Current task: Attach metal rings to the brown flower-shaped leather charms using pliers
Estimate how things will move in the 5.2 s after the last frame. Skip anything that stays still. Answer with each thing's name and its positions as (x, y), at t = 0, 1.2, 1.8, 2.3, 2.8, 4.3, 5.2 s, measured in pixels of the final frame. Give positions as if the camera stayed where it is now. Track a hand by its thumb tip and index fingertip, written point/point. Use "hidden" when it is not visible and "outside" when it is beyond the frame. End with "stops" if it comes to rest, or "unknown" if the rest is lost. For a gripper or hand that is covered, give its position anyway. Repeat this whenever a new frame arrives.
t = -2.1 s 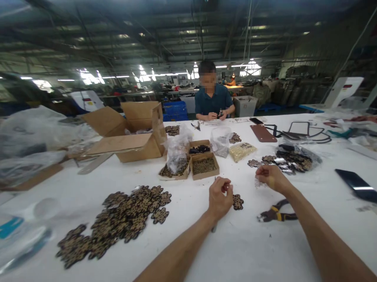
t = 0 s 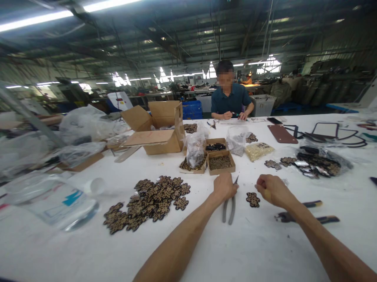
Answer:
grey-handled pliers: (232, 197) (232, 197) (229, 198) (230, 200) (230, 195) (255, 178) (254, 180)
left hand: (236, 185)/(231, 183) (239, 184)/(240, 184) (229, 175)/(231, 174) (235, 178)/(227, 177) (227, 176)/(227, 176) (236, 198)/(238, 188) (241, 170)/(237, 171)
right hand: (258, 185)/(259, 188) (249, 187)/(249, 189) (234, 198)/(238, 194) (236, 201)/(236, 193) (234, 202)/(233, 194) (258, 190)/(247, 178) (257, 194)/(243, 178)

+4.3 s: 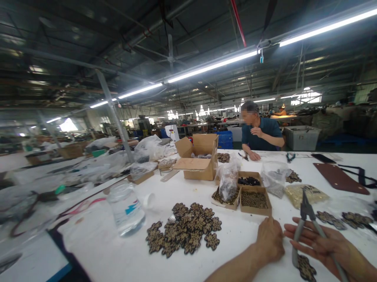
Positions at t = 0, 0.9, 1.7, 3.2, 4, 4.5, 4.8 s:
grey-handled pliers: (308, 223) (302, 227) (288, 238) stops
left hand: (282, 247)/(283, 234) (288, 210)/(282, 210) (276, 198)/(269, 195) (276, 200)/(271, 197) (275, 201)/(273, 198) (276, 199)/(274, 196) (274, 196)/(272, 195)
right hand: (315, 243)/(296, 222) (313, 248)/(290, 221) (307, 266)/(278, 235) (302, 266)/(281, 230) (304, 268)/(280, 231) stops

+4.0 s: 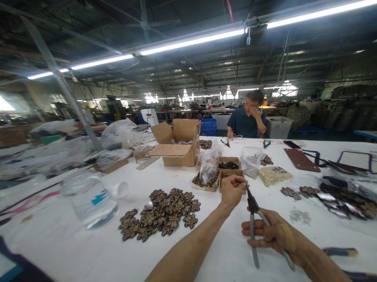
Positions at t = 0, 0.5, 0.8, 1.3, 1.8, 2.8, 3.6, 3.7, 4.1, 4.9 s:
right hand: (266, 238)/(250, 210) (266, 239)/(247, 210) (267, 239)/(248, 210) (268, 241)/(246, 210) (270, 243)/(245, 212) stops

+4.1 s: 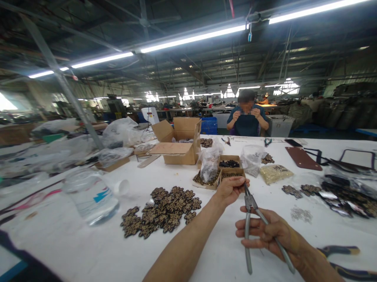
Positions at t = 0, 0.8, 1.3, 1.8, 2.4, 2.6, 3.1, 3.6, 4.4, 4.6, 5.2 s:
grey-handled pliers: (254, 217) (254, 216) (253, 216) (254, 216) (254, 217) (253, 216) (254, 217) (252, 217) (284, 203) (281, 202) (285, 202)
left hand: (244, 180)/(245, 179) (245, 180)/(245, 179) (246, 181)/(246, 179) (244, 181)/(246, 180) (246, 181)/(246, 179) (246, 181)/(246, 179) (247, 181)/(247, 180) (248, 183)/(246, 182) (286, 241)/(270, 207) (279, 239)/(272, 206) (273, 227)/(268, 200)
right hand: (270, 243)/(244, 210) (269, 242)/(244, 210) (267, 241)/(244, 210) (266, 241)/(245, 211) (266, 242)/(245, 212) (266, 242)/(244, 212) (264, 241)/(244, 214) (262, 241)/(245, 216) (274, 202)/(278, 197) (271, 198)/(273, 197) (271, 195)/(273, 197)

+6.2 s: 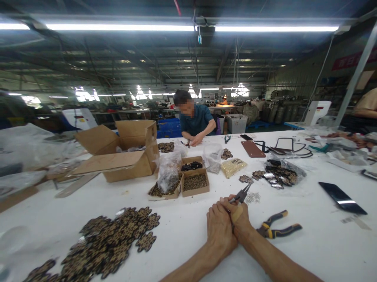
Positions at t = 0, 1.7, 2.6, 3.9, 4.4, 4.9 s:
grey-handled pliers: (237, 201) (225, 193) (229, 194) (231, 197) (227, 198) (225, 198)
small metal ring: hidden hidden hidden (251, 187) (247, 190) (245, 192)
brown flower-shaped leather charm: hidden hidden (274, 181) (270, 195) (263, 198) (261, 200)
left hand: (233, 226)/(227, 203) (219, 217)/(214, 194) (219, 216)/(218, 194) (213, 218)/(226, 192) (209, 217)/(226, 192) (207, 212)/(225, 193)
right hand: (223, 200)/(230, 200) (276, 185)/(281, 185) (272, 183)/(276, 178) (254, 186)/(252, 186) (249, 190)/(248, 190) (248, 191)/(249, 193)

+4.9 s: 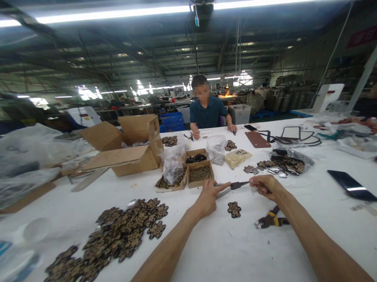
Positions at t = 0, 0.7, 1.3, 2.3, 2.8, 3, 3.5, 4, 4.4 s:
grey-handled pliers: (230, 188) (227, 186) (224, 195) (202, 197) stops
small metal ring: (249, 182) (251, 181) (236, 186) (228, 189) (227, 189) (228, 188) (226, 190) hidden hidden
brown flower-shaped leather charm: (266, 189) (267, 186) (251, 198) (241, 203) (240, 205) (241, 205) (240, 206) (242, 198) (237, 192)
left hand: (212, 202)/(229, 183) (208, 197)/(226, 183) (228, 194)/(226, 185) (230, 190)/(230, 190) (229, 191)/(230, 193) (230, 190)/(230, 190) (225, 194)/(229, 192) (240, 201)/(241, 201) (232, 190)/(231, 189)
right hand: (253, 181)/(253, 183) (253, 180)/(253, 179) (237, 187)/(237, 188) (230, 189)/(229, 193) (229, 189)/(229, 191) (231, 188)/(229, 192) (230, 189)/(229, 196) (243, 179)/(241, 186) (241, 177)/(237, 177)

